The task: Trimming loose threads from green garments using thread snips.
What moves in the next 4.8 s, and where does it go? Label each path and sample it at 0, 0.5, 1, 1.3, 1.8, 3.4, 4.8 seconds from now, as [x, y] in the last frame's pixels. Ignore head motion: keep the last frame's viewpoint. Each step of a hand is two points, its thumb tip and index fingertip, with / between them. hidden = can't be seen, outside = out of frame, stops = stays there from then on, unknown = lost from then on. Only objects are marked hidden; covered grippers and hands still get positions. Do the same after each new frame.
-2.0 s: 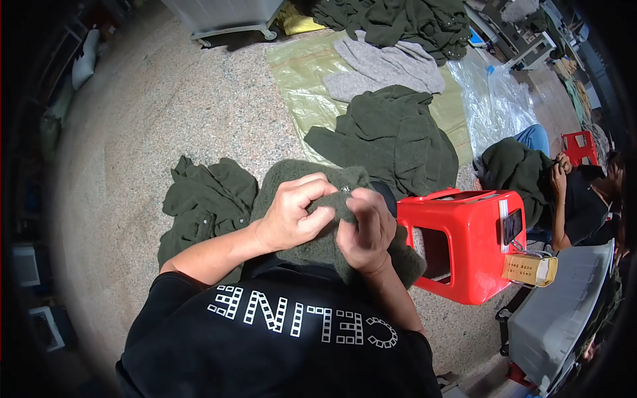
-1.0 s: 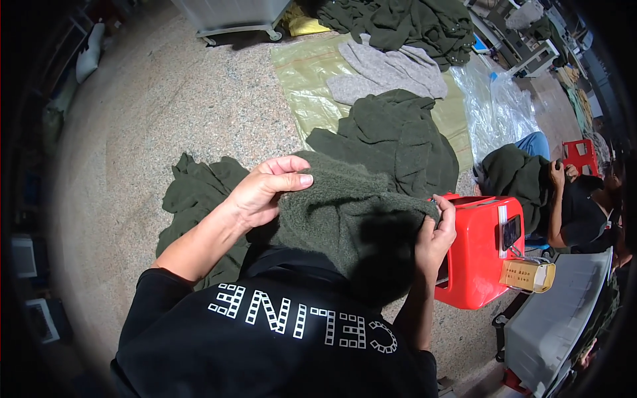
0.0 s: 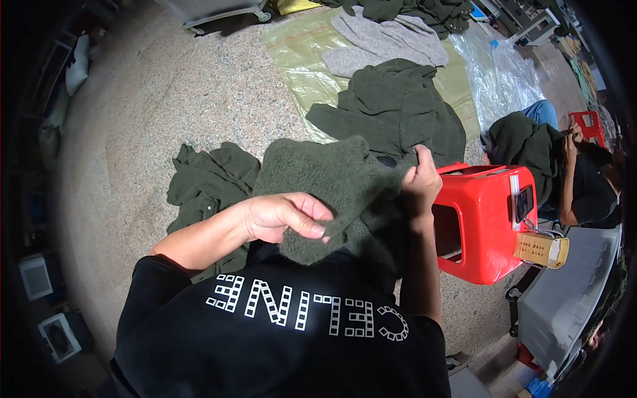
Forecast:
dark green knit cardigan with jeweled buttons: [333, 194] [322, 197] [327, 206] [327, 205] [332, 205] [334, 205] [358, 187]
left hand: [316, 234]/[330, 231] [316, 156]/[323, 150] [338, 178]/[343, 174] [336, 181]/[343, 172] [340, 183]/[345, 171] [322, 184]/[332, 189] [310, 171]/[315, 163]
right hand: [419, 168]/[418, 147] [381, 199]/[373, 177] [361, 197]/[354, 185] [359, 197]/[355, 187] [360, 197]/[356, 185] [359, 201]/[352, 186] [347, 189]/[347, 176]

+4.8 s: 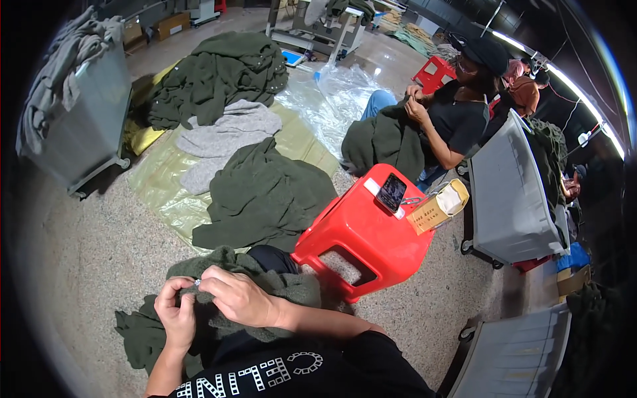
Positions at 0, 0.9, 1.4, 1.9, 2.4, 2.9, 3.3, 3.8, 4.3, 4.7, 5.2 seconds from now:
dark green knit cardigan with jeweled buttons: [224, 289] [231, 299] [230, 293] [230, 291] [227, 290] [221, 302] [217, 304] [215, 302] [210, 309] [207, 308] [214, 303]
left hand: [190, 295]/[189, 288] [189, 295]/[182, 294] [184, 297]/[178, 294] [186, 301]/[179, 299] [184, 300]/[186, 291] [182, 299]/[183, 292] [184, 295]/[187, 289] [203, 284]/[208, 279] [197, 285]/[200, 283] [211, 305]/[200, 281] [183, 297]/[183, 285]
right hand: [215, 295]/[206, 288] [205, 304]/[200, 295] [206, 305]/[193, 292] [206, 310]/[194, 300] [208, 305]/[200, 294] [212, 298]/[197, 288] [209, 297]/[199, 289] [230, 289]/[211, 280] [226, 289]/[208, 287] [229, 290]/[209, 286] [257, 284]/[248, 281]

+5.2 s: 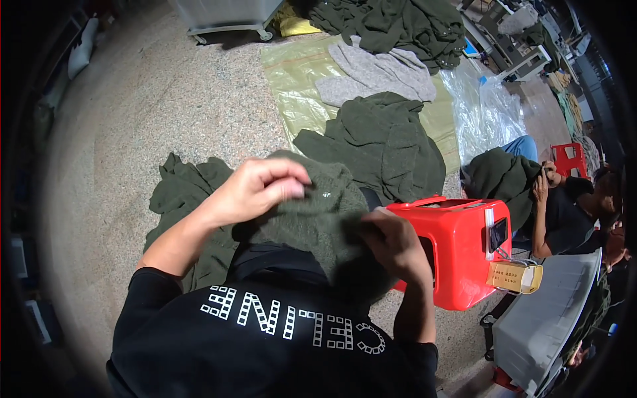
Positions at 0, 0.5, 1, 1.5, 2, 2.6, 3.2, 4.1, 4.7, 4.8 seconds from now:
dark green knit cardigan with jeweled buttons: [320, 221] [329, 224] [314, 276] [327, 232] [330, 226] [323, 230] [327, 229] [325, 240] stops
left hand: [297, 196]/[304, 183] [277, 171]/[283, 163] [198, 260]/[210, 245] [285, 193]/[299, 188] [297, 203]/[304, 197] [294, 215]/[319, 202] [309, 227]/[325, 214] [336, 218]/[343, 212] [328, 221]/[334, 209] [326, 226]/[331, 213]
right hand: [370, 231]/[365, 222] [425, 238]/[421, 225] [512, 292]/[524, 260] [422, 223]/[425, 211] [424, 207]/[430, 195] [389, 204]/[390, 191] [389, 203]/[392, 191] [351, 236]/[348, 225] [342, 232]/[343, 226] [342, 236]/[342, 229]

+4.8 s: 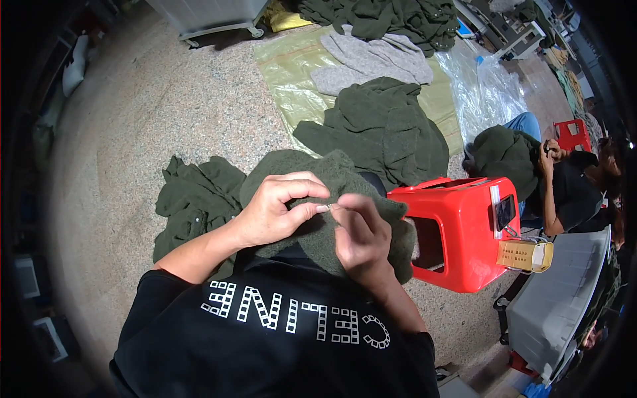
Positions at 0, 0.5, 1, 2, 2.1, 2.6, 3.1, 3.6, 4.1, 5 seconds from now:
dark green knit cardigan with jeweled buttons: [320, 225] [316, 226] [315, 224] [317, 220] [318, 221] [319, 220] [316, 222] [310, 229] [310, 221] [308, 218]
left hand: [321, 208]/[325, 195] [302, 213]/[314, 212] [307, 208]/[314, 208] [306, 201]/[318, 195] [304, 197]/[322, 190] [311, 198]/[323, 187] [301, 181]/[309, 173] [309, 213]/[319, 207] [302, 207]/[315, 200] [301, 203]/[304, 196]
right hand: [339, 219]/[338, 210] [333, 230]/[330, 214] [333, 222]/[334, 210] [337, 213]/[335, 198] [339, 213]/[337, 197] [335, 212]/[334, 201] [330, 220]/[334, 217] [327, 221]/[326, 220] [337, 220]/[321, 204] [329, 219]/[321, 203]

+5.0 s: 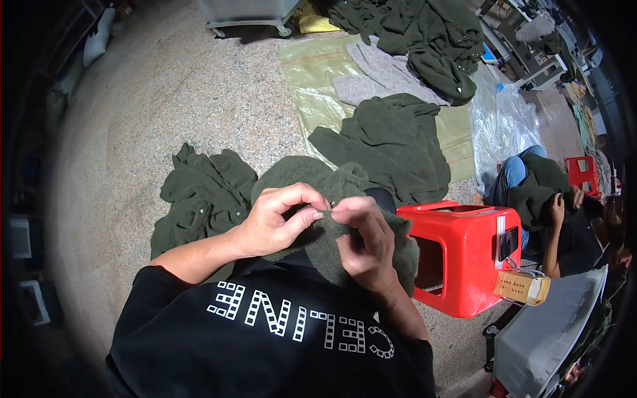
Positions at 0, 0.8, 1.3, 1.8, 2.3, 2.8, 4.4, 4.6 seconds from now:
dark green knit cardigan with jeweled buttons: [323, 229] [326, 232] [327, 228] [328, 224] [327, 225] [332, 224] [163, 230] [174, 240]
left hand: [318, 213]/[323, 206] [317, 211]/[323, 212] [323, 207]/[328, 206] [333, 204]/[340, 202] [338, 199]/[347, 197] [325, 192]/[318, 176] [203, 254]/[198, 240] [217, 228]/[213, 214]
right hand: [344, 232]/[340, 216] [352, 233]/[345, 217] [350, 228]/[346, 214] [357, 213]/[360, 199] [362, 217]/[356, 207] [311, 278]/[307, 266] [391, 192]/[391, 189] [399, 203]/[406, 206]

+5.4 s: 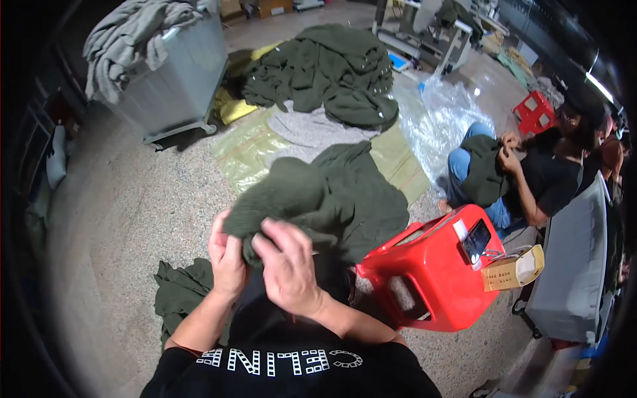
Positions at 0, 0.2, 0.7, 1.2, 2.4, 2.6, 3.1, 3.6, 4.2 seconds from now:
dark green knit cardigan with jeweled buttons: [289, 204] [256, 260] [200, 333] [241, 300] [274, 302] [277, 306] [273, 303] [262, 307] [261, 308]
left hand: [244, 235]/[244, 217] [197, 255]/[227, 242] outside/[100, 393] [151, 291]/[155, 290] [178, 298]/[193, 297] [166, 293]/[179, 291] [244, 288]/[247, 282] [250, 310]/[254, 299] [241, 315]/[251, 310]
right hand: [271, 259]/[261, 232] [299, 253]/[283, 226] [398, 270]/[398, 256] [377, 305]/[367, 290] [409, 293]/[409, 288] [397, 313]/[399, 312] [318, 321]/[311, 312] [272, 317]/[258, 311] [271, 318]/[258, 307]

